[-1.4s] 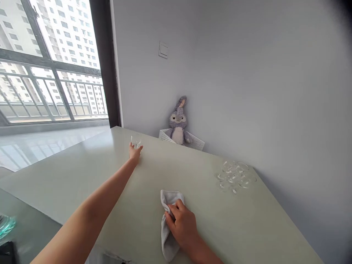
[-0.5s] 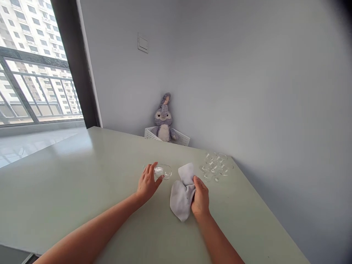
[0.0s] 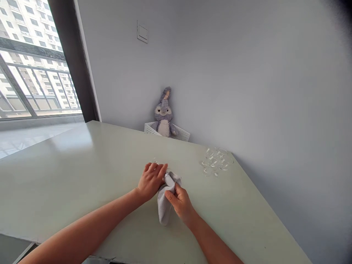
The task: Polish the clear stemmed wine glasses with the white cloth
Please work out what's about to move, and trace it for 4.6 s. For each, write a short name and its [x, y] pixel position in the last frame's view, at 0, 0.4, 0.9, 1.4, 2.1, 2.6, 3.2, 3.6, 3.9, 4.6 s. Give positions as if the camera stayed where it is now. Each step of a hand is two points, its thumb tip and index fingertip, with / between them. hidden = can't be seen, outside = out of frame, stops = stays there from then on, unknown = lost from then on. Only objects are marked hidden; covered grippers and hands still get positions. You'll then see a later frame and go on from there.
white cloth: [166, 197] [176, 204] [172, 201] [172, 198] [177, 174] [182, 188] [171, 191] [171, 200] [172, 194] [173, 177]
clear stemmed wine glass: [168, 177] [176, 177] [173, 178] [174, 181] [167, 171] [179, 183] [178, 172] [176, 173] [166, 177] [161, 171]
left hand: [163, 176]/[167, 166] [166, 178]/[170, 170] [168, 185]/[169, 175] [167, 184]/[168, 180] [163, 176]/[161, 176] [171, 187]/[176, 175] [167, 180]/[171, 164] [171, 182]/[176, 171] [171, 180]/[173, 174] [167, 167]/[167, 166]
right hand: [167, 191]/[163, 180] [179, 179]/[173, 180] [175, 185]/[173, 184] [176, 191]/[168, 188] [172, 191]/[170, 177] [187, 172]/[181, 174] [178, 180]/[172, 175] [175, 185]/[170, 186] [171, 186]/[169, 187] [169, 189]/[163, 179]

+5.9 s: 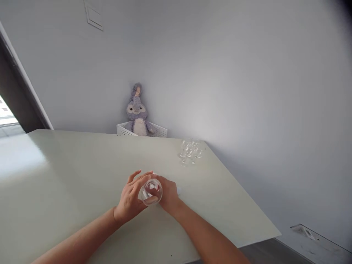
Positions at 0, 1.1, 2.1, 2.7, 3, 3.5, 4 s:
white cloth: [177, 191] [162, 188] [159, 188] [158, 180] [160, 177] [154, 154] [69, 155]
clear stemmed wine glass: [151, 191] [195, 157] [192, 162] stops
left hand: [154, 192]/[153, 178] [153, 193]/[157, 181] [149, 181]/[150, 176] [144, 161]/[153, 154] [166, 189]/[164, 176] [161, 161]/[158, 153] [81, 157]/[71, 153]
right hand: [150, 188]/[149, 181] [192, 163]/[192, 165] [171, 186]/[167, 186] [173, 221]/[162, 206] [176, 184]/[172, 185] [182, 180]/[179, 184] [181, 182]/[179, 185]

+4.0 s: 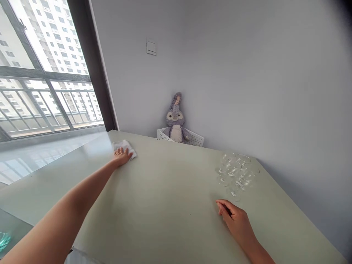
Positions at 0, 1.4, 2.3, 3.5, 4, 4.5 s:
white cloth: [125, 150] [228, 248] [223, 247] stops
clear stemmed wine glass: [238, 185] [238, 185] [240, 186] [181, 167] [154, 165] [125, 158]
clear stemmed wine glass: [222, 175] [222, 175] [226, 171] [135, 150] stops
left hand: [132, 153]/[127, 149] [228, 261]/[234, 249] [229, 179]/[224, 169] [145, 167]/[144, 161] [157, 170]/[158, 168] [131, 164]/[131, 162]
right hand: [219, 205]/[217, 207] [218, 201]/[216, 204] [249, 195]/[249, 194] [175, 173]/[176, 171] [194, 173]/[197, 167] [216, 168]/[222, 166]

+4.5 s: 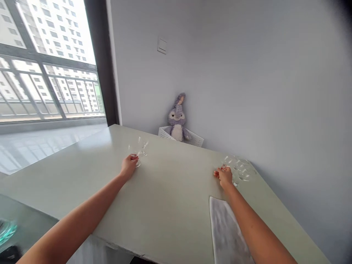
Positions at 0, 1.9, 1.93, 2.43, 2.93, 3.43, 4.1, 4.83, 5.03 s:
clear stemmed wine glass: [226, 164] [155, 148] stops
clear stemmed wine glass: [238, 166] hidden hidden [173, 160] [151, 155] stops
clear stemmed wine glass: [242, 177] [242, 177] [242, 177] [242, 177] [242, 177] [243, 178] [169, 167] [139, 161] [139, 161]
left hand: [139, 159]/[138, 158] [129, 157]/[126, 156] [129, 157]/[126, 156] [130, 156]/[127, 154] [154, 175]/[159, 170] [151, 170]/[156, 165] [128, 158]/[129, 153] [127, 159]/[125, 155] [127, 158]/[125, 155]

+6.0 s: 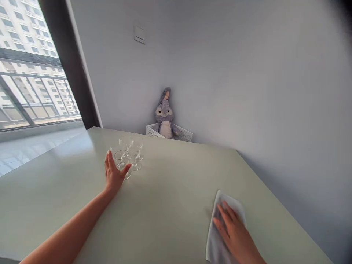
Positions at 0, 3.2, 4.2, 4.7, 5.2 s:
white cloth: [224, 226] [186, 207] [199, 173] [207, 171] [212, 179]
clear stemmed wine glass: [123, 163] hidden [122, 163] [170, 161] [172, 167]
left hand: [130, 163]/[109, 151] [122, 173]/[119, 168] [132, 166]/[120, 159] [167, 167]/[165, 155] [175, 172]/[168, 160]
right hand: [214, 218]/[215, 205] [179, 217]/[173, 194] [194, 169]/[193, 167] [213, 167]/[205, 166] [212, 169]/[204, 165]

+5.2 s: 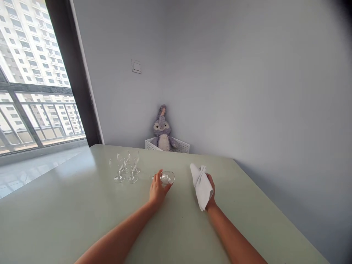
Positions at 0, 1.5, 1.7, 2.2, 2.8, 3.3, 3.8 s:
white cloth: [201, 186] [179, 195] [179, 191] [181, 188] [182, 189] [175, 183] [184, 185]
clear stemmed wine glass: [166, 177] [175, 187] [174, 186] [176, 187] [175, 190] [170, 183] [182, 183]
left hand: [169, 183]/[163, 171] [174, 193]/[176, 187] [170, 186]/[178, 178] [171, 187]/[176, 178] [174, 191]/[166, 198] [169, 189]/[166, 188] [176, 191]/[177, 179]
right hand: [202, 177]/[196, 174] [180, 189]/[177, 192] [184, 180]/[176, 187] [184, 183]/[178, 186] [182, 196]/[180, 198] [177, 197]/[172, 184] [193, 175]/[186, 178]

